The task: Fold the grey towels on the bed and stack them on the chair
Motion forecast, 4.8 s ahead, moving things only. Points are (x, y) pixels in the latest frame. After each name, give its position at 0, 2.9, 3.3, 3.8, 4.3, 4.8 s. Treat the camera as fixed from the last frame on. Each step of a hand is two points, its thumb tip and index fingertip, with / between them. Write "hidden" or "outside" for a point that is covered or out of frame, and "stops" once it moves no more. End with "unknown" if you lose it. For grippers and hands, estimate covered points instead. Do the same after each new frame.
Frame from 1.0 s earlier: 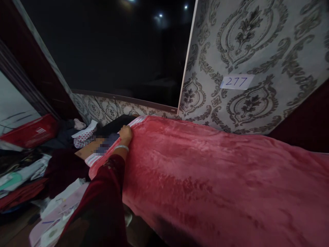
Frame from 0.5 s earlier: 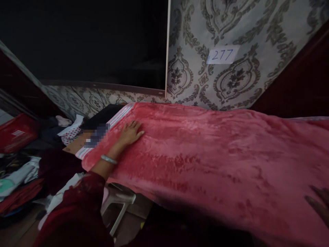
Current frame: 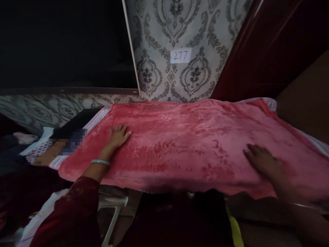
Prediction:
left hand: (131, 132)/(129, 126) (160, 130)/(161, 123) (159, 132)/(158, 125) (159, 133)/(158, 126) stops
right hand: (242, 145)/(242, 142) (297, 158)/(295, 153) (257, 164)/(256, 155) (179, 161)/(177, 149) (250, 162)/(253, 156) (170, 139)/(170, 129)

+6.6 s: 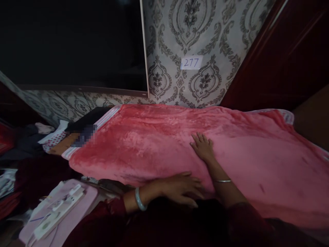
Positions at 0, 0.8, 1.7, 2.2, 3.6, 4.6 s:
left hand: (199, 209)/(208, 199) (165, 137)/(164, 129) (188, 141)/(190, 134) unknown
right hand: (191, 142)/(192, 135) (223, 140)/(224, 135) (205, 146)/(204, 138) (201, 142)/(201, 135) (255, 153)/(258, 145) (225, 155)/(226, 148)

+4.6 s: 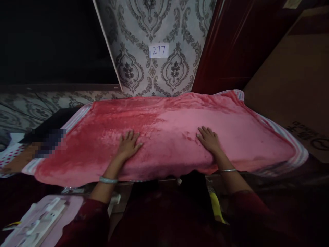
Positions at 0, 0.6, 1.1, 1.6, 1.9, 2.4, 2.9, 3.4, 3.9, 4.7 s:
left hand: (142, 142)/(139, 133) (148, 147)/(146, 138) (147, 150)/(144, 140) (145, 152)/(146, 142) (125, 145)/(121, 136) (125, 145)/(121, 138) (114, 133)/(117, 132) (120, 131)/(121, 131) (117, 127)/(119, 128) (117, 126)/(120, 127)
right hand: (198, 134)/(199, 128) (185, 135)/(184, 128) (197, 146)/(196, 137) (190, 144)/(189, 134) (154, 141)/(152, 132) (181, 130)/(182, 125) (164, 126)/(165, 125) (163, 128)/(162, 128) (165, 125)/(164, 127) (160, 128)/(161, 130)

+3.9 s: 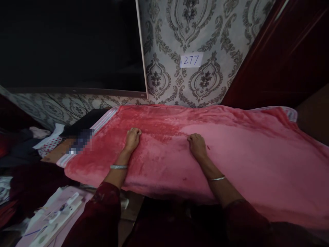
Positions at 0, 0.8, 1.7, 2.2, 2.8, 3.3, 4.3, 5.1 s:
pink fleece blanket with striped trim: (185, 148) (182, 150) (184, 151) (184, 148) (191, 152) (187, 154) (184, 150) (182, 150)
left hand: (139, 133)/(141, 135) (139, 133)/(142, 134) (143, 136)/(144, 138) (142, 133)/(145, 133) (143, 134)/(145, 134) (144, 137)/(146, 137) (106, 129)/(101, 127) (95, 128)/(96, 126)

